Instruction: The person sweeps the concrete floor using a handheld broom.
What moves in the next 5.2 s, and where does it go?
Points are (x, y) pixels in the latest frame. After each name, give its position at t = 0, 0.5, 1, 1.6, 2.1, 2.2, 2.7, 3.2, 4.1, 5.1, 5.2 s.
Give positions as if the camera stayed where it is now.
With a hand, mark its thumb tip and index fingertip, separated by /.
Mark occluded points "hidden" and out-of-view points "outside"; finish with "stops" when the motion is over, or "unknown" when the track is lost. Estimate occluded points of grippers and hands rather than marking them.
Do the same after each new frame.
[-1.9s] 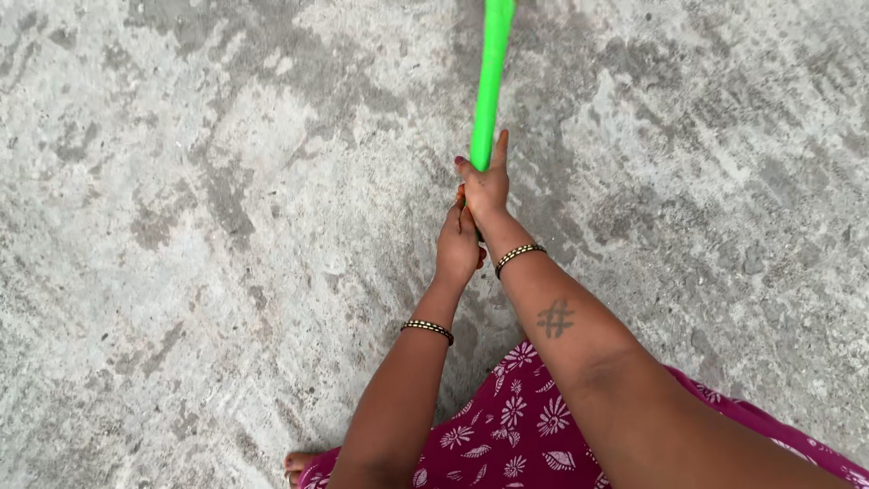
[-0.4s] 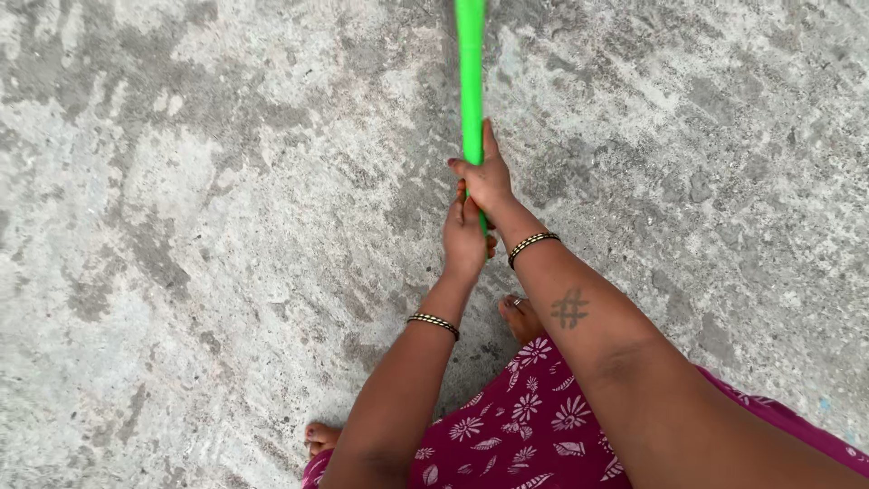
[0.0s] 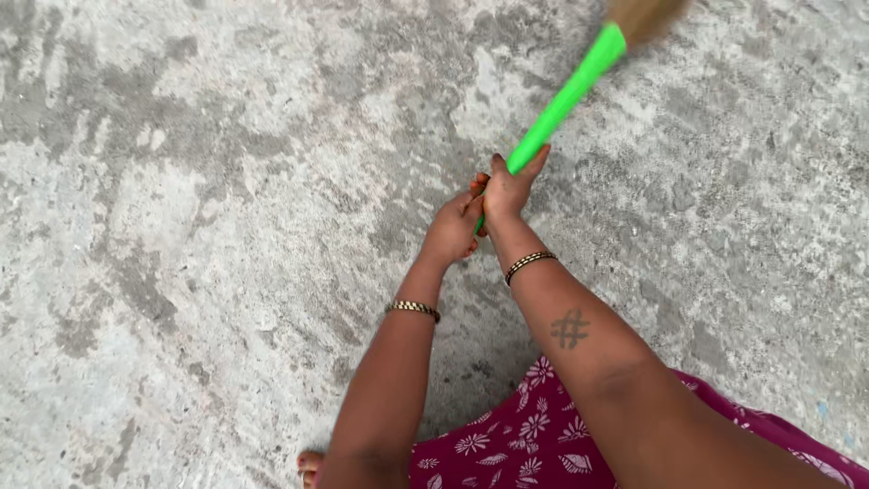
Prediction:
grass broom with green handle: (587, 75) (452, 70) (568, 94) (705, 116) (544, 77) (558, 67) (621, 87) (671, 103) (612, 58) (455, 70) (510, 62)
left hand: (476, 190)/(485, 189) (478, 210)/(478, 198) (500, 220)/(503, 210) (573, 223)/(575, 214) (550, 233)/(548, 225) (555, 227)/(551, 215) (561, 221)/(560, 219) (551, 225)/(548, 213) (560, 190)/(564, 201) (536, 224)/(527, 212) (549, 213)/(540, 199)
right hand: (496, 160)/(548, 147) (461, 182)/(492, 128) (499, 184)/(542, 153) (589, 187)/(636, 183) (532, 201)/(563, 160) (537, 185)/(584, 141) (553, 182)/(598, 157) (565, 189)/(613, 177) (545, 142)/(591, 112) (478, 191)/(495, 134) (500, 159)/(529, 106)

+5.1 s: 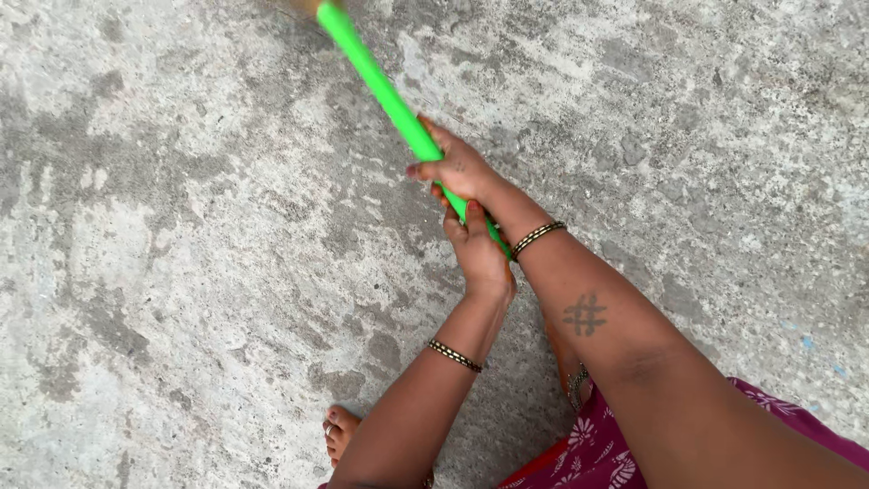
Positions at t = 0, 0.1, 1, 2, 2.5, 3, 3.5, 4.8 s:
grass broom with green handle: (358, 57) (412, 39) (259, 183) (501, 35) (677, 64) (522, 24) (519, 16) (550, 13)
left hand: (471, 201)/(463, 190) (480, 188)/(472, 175) (437, 255)/(457, 226) (485, 182)/(495, 194) (538, 176)/(534, 180) (510, 161)/(510, 167) (522, 166)/(526, 171) (492, 144)/(499, 156)
right hand: (411, 178)/(421, 116) (425, 141)/(449, 82) (380, 246)/(343, 211) (473, 146)/(521, 90) (556, 131)/(612, 118) (492, 126)/(532, 78) (501, 132)/(539, 88) (490, 105)/(529, 77)

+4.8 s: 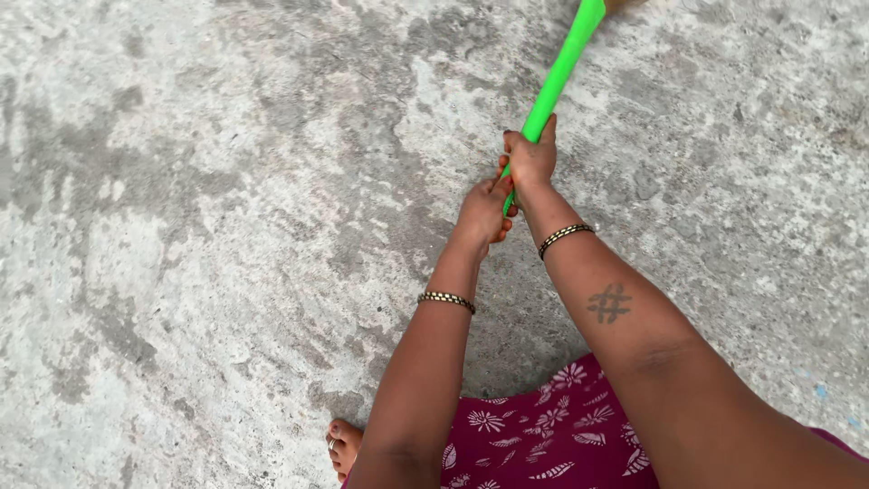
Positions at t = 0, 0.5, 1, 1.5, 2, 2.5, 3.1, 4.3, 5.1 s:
grass broom with green handle: (573, 48) (423, 39) (469, 61) (687, 84) (582, 17) (503, 28) (482, 28) (472, 24) (453, 73)
left hand: (507, 176)/(513, 187) (464, 201)/(478, 206) (479, 219)/(486, 224) (553, 192)/(548, 203) (557, 179)/(558, 186) (524, 180)/(531, 186) (482, 160)/(492, 171) (462, 196)/(468, 207) (425, 224)/(427, 228)
right hand: (508, 134)/(549, 107) (439, 157)/(465, 113) (458, 186)/(488, 136) (570, 154)/(622, 151) (543, 129)/(591, 85) (497, 141)/(533, 91) (466, 125)/(502, 77) (440, 155)/(474, 107) (415, 184)/(451, 144)

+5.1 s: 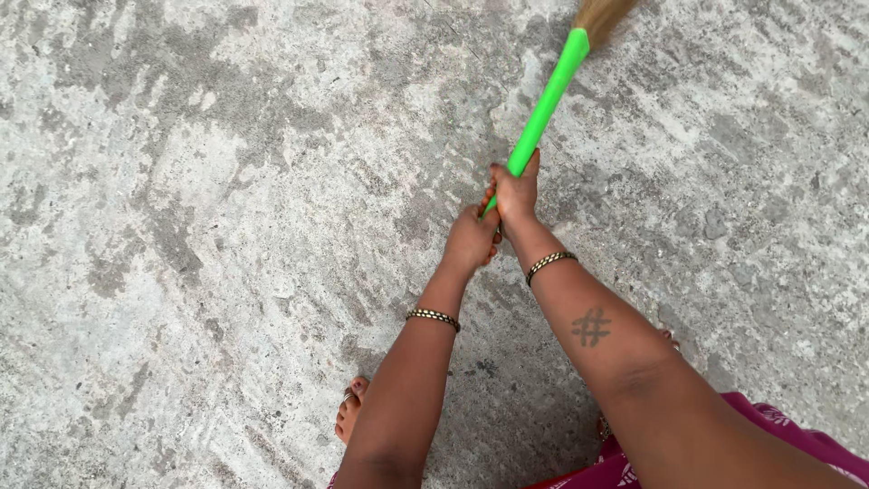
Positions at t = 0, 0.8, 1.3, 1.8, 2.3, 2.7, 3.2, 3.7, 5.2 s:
grass broom with green handle: (562, 72) (489, 69) (308, 211) (393, 64) (286, 156) (460, 74) (349, 101) (412, 73) (452, 40)
left hand: (495, 208)/(491, 214) (487, 217)/(483, 225) (448, 260)/(462, 242) (450, 210)/(464, 215) (423, 236)/(437, 229) (448, 226)/(451, 229) (421, 224)/(438, 231) (440, 213)/(456, 221) (486, 181)/(489, 181)
right hand: (490, 169)/(532, 141) (464, 184)/(503, 134) (405, 263)/(367, 245) (418, 192)/(405, 136) (384, 241)/(352, 224) (438, 188)/(488, 144) (396, 210)/(417, 149) (419, 194)/(445, 135) (445, 147)/(457, 120)

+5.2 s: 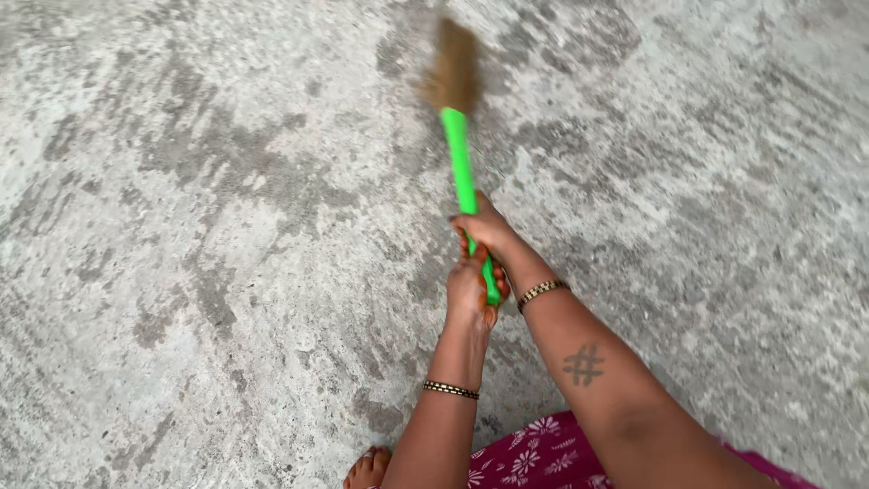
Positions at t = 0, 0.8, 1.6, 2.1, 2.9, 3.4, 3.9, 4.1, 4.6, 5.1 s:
grass broom with green handle: (458, 140) (379, 155) (453, 116) (554, 141) (594, 134) (684, 176) (606, 143) (556, 152) (501, 132) (377, 158)
left hand: (486, 249)/(488, 248) (448, 254)/(455, 258) (479, 248)/(481, 243) (550, 260)/(554, 260) (600, 264)/(599, 265) (612, 276)/(611, 279) (555, 263)/(553, 259) (535, 273)/(535, 273) (470, 262)/(472, 262) (432, 288)/(426, 277)
right hand: (451, 221)/(462, 200) (406, 238)/(421, 199) (458, 212)/(486, 178) (522, 227)/(545, 201) (567, 232)/(598, 199) (602, 242)/(647, 230) (547, 224)/(588, 204) (514, 239)/(553, 210) (460, 222)/(497, 191) (404, 258)/(423, 211)

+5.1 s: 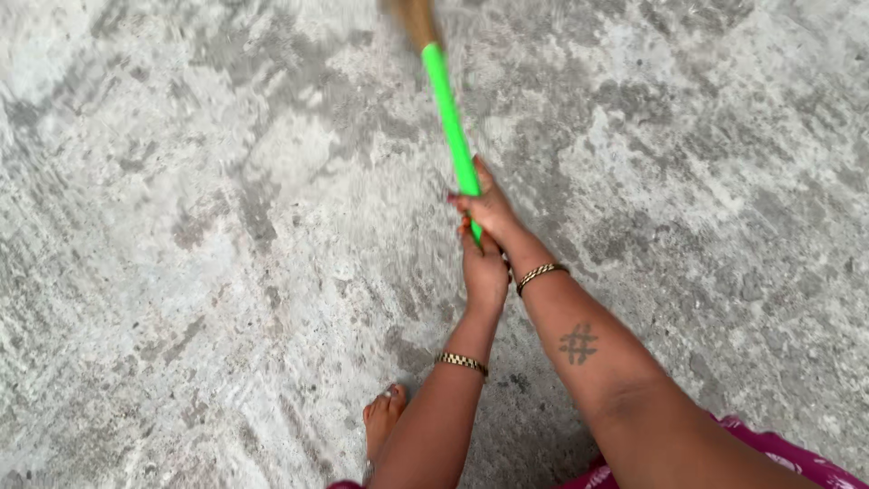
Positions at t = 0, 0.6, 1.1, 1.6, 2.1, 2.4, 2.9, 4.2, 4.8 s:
grass broom with green handle: (441, 84) (376, 96) (412, 120) (434, 127) (285, 142) (391, 144) (241, 185) (347, 153) (228, 278)
left hand: (480, 233)/(473, 221) (453, 222)/(442, 213) (434, 255)/(439, 254) (406, 266)/(403, 253) (374, 272)/(376, 265) (387, 279)/(389, 270) (353, 284)/(359, 276) (384, 281)/(397, 293) (362, 318)/(369, 292)
right hand: (449, 199)/(475, 153) (419, 205)/(431, 154) (407, 220)/(426, 173) (397, 216)/(421, 186) (341, 243)/(356, 194) (373, 237)/(399, 203) (327, 273)/(331, 216) (363, 257)/(380, 206) (326, 325)/(299, 310)

